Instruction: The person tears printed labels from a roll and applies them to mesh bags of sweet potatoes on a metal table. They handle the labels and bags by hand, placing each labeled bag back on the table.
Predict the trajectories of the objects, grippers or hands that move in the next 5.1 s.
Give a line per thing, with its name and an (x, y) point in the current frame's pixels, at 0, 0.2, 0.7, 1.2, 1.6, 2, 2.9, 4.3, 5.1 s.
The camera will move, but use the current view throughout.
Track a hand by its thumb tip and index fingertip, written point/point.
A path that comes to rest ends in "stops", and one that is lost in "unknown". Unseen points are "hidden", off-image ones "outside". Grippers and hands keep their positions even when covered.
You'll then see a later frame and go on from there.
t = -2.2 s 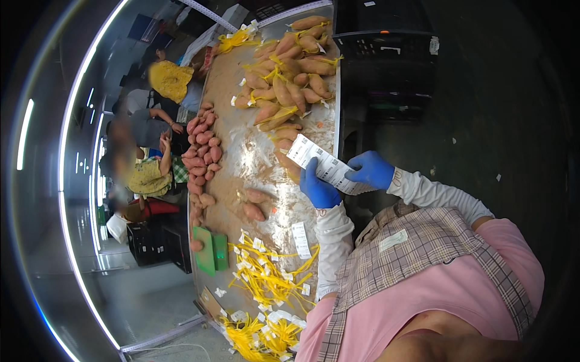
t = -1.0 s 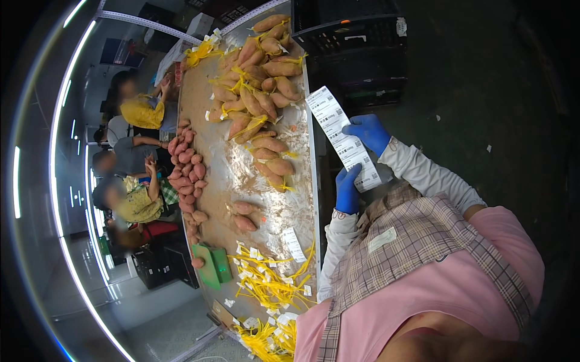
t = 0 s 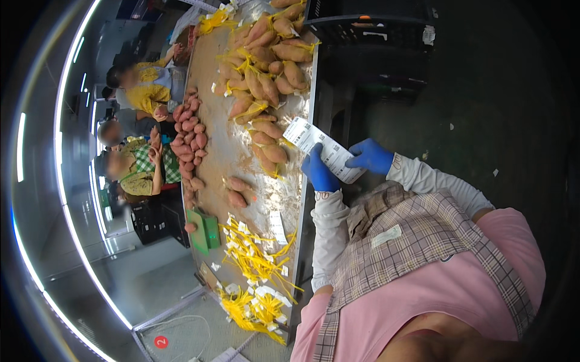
white printed label strip: (324, 150) (336, 141) (334, 124) (293, 120) (303, 117) (327, 125) (315, 114) (325, 118) (325, 144)
left hand: (317, 146)/(319, 141) (315, 145)/(334, 135) (338, 136)/(344, 134) (282, 116)/(286, 115) (289, 117)/(292, 117) (304, 149)/(312, 126) (325, 116)/(328, 114) (335, 122)/(338, 117) (304, 152)/(306, 149)
right hand: (348, 164)/(344, 160) (342, 144)/(338, 143) (322, 104)/(322, 104) (307, 112)/(305, 121) (323, 116)/(318, 116) (317, 121)/(312, 126) (290, 107)/(290, 111) (302, 114)/(299, 118) (334, 138)/(335, 142)

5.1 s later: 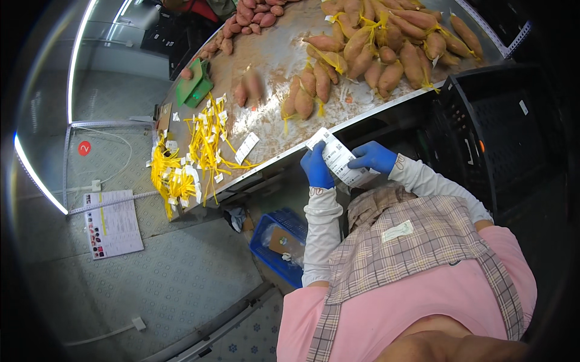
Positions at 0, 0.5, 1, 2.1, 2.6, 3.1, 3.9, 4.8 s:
white printed label strip: (341, 158) (364, 156) (363, 154) (363, 165) (362, 168) (349, 169) (363, 165) (348, 163)
left hand: (322, 144)/(326, 142) (352, 158)/(365, 153) (365, 166)/(369, 164) (353, 168)/(365, 166) (358, 166)/(362, 164) (334, 155)/(337, 153) (341, 170)/(365, 170) (342, 184)/(348, 174)
right hand: (351, 165)/(348, 164) (357, 133)/(354, 132) (355, 126)/(350, 127) (358, 143)/(359, 145) (357, 136)/(351, 145) (356, 175)/(352, 174) (358, 150)/(357, 151) (344, 150)/(340, 151)

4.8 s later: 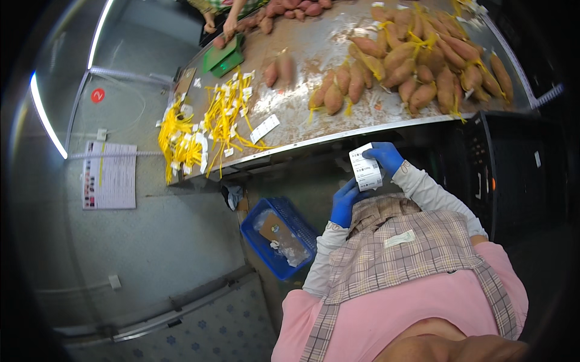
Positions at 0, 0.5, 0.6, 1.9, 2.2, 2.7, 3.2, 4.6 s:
white printed label strip: (365, 167) (336, 179) (330, 178) (335, 170) (329, 178) (282, 165) (244, 158) (224, 243)
left hand: (355, 186)/(362, 179) (315, 174)/(329, 167) (310, 173)/(323, 166) (328, 169)/(334, 166) (326, 180)/(332, 177) (284, 169)/(283, 162) (243, 166)/(244, 160) (196, 276)/(196, 277)
right hand: (364, 154)/(360, 154) (328, 169)/(323, 169) (322, 169)/(320, 169) (356, 158)/(354, 159) (336, 177)/(335, 164) (286, 175)/(281, 159) (245, 161)/(250, 161) unknown

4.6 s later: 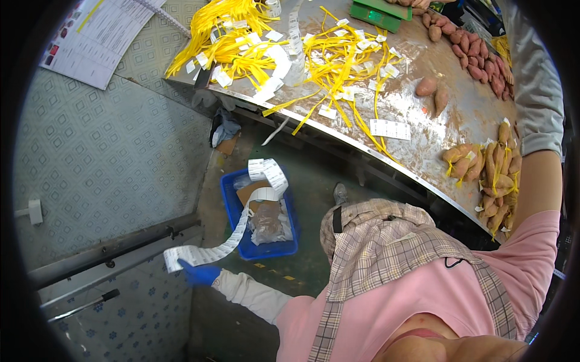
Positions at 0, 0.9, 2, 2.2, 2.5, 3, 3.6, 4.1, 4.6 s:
white printed label strip: (243, 222) (244, 209) (336, 161) (346, 157) (352, 150) (353, 144) (370, 138) (432, 176) (458, 245)
long white label strip: hidden (360, 44) (380, 58) stops
short white label strip: (391, 129) (391, 129) (382, 130) (383, 130) (382, 132) (381, 138) (387, 140) stops
left hand: (183, 259)/(177, 256) (234, 206)/(243, 197) (333, 165)/(332, 158) (344, 159)/(343, 151) (351, 155)/(349, 144) (353, 152)/(351, 140) (369, 147)/(364, 134) (414, 187)/(417, 186) (447, 253)/(443, 252)

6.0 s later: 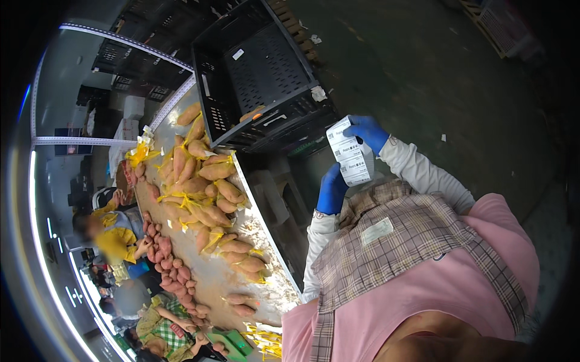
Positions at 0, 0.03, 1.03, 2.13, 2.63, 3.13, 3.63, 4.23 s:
white printed label strip: (349, 152) (351, 153) (337, 164) (354, 160) (341, 172) (360, 172) (356, 170) (342, 180)
left hand: (332, 163)/(351, 158) (336, 166)/(352, 161) (328, 155)/(331, 152) (354, 176)/(358, 176) (329, 164)/(334, 161) (345, 173)/(364, 173) (355, 181)/(358, 181) (328, 167)/(333, 165)
right hand: (346, 134)/(339, 130) (347, 134)/(340, 130) (349, 179)/(344, 176) (356, 140)/(349, 141) (353, 187)/(348, 182) (359, 157)/(353, 153) (357, 147)/(349, 150) (353, 190)/(349, 188)

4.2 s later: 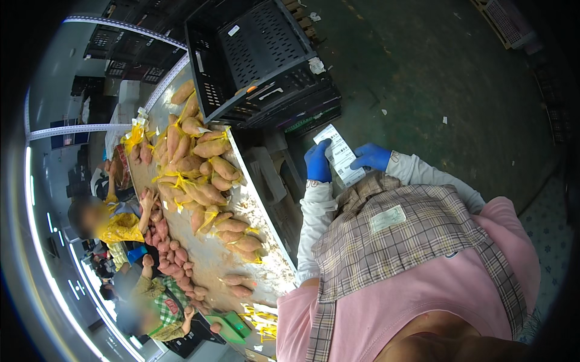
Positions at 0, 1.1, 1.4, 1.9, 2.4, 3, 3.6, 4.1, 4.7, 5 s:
white printed label strip: (340, 155) (358, 149) (357, 148) (336, 158) (351, 157) (347, 157) (336, 159) (350, 156) (330, 158) (334, 153)
left hand: (326, 141)/(331, 139) (359, 161)/(362, 161) (358, 162)/(361, 163) (324, 150)/(327, 149) (331, 151)/(352, 150) (340, 160)/(344, 158) (317, 147)/(328, 144) (345, 164)/(353, 163) (317, 152)/(322, 147) (331, 154)/(332, 152)
right hand: (352, 166)/(348, 164) (356, 126)/(353, 126) (355, 125)/(351, 126) (349, 164)/(346, 165) (351, 142)/(348, 143) (346, 132)/(341, 144) (347, 163)/(345, 162) (345, 132)/(346, 137) (341, 143)/(338, 163) (340, 141)/(334, 156)

